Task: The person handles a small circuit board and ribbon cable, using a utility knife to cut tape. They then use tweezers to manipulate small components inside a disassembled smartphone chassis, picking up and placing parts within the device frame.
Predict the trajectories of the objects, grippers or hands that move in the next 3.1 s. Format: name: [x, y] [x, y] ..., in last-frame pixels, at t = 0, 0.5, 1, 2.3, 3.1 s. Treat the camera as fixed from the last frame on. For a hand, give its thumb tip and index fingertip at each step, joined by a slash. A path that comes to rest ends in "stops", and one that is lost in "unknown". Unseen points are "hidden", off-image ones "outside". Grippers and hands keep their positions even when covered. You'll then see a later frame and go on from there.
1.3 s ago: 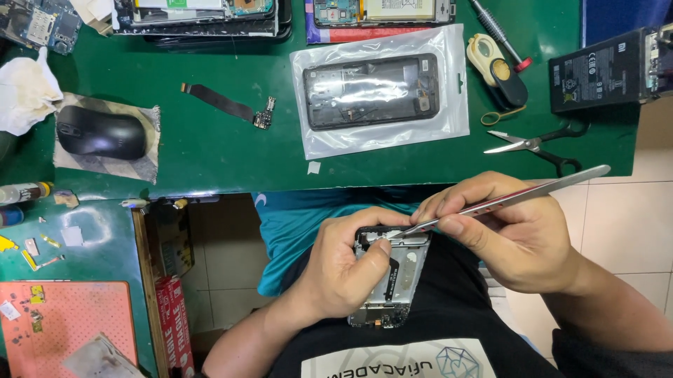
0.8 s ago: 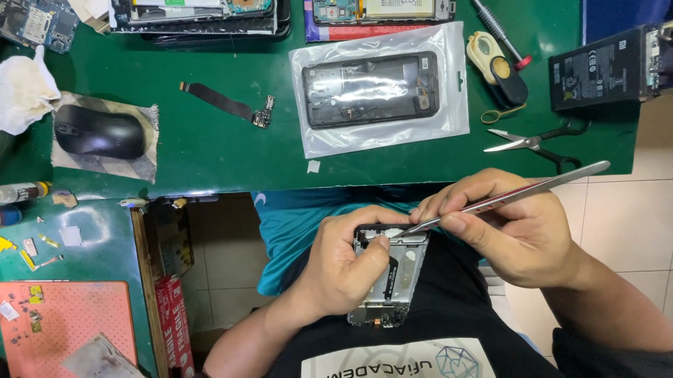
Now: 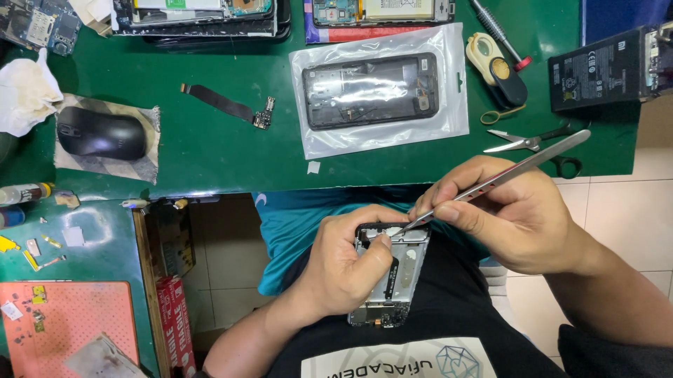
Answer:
disassembled smartphone chassis: [390, 274] [391, 273] [382, 275] [287, 237] [302, 244]
long metal tweezers: [496, 181] [499, 178] [581, 173] [517, 107] [521, 112]
small black-handled scissors: [533, 143] [533, 143] [533, 143] [533, 143] [539, 170]
left hand: [387, 238]/[408, 223] [393, 237]/[410, 223] [393, 226]/[407, 225] [290, 241]/[272, 194] [300, 244]/[289, 198]
right hand: [447, 210]/[437, 203] [449, 207]/[442, 200] [521, 176]/[527, 177] [541, 115]/[535, 113] [529, 166]/[529, 163]

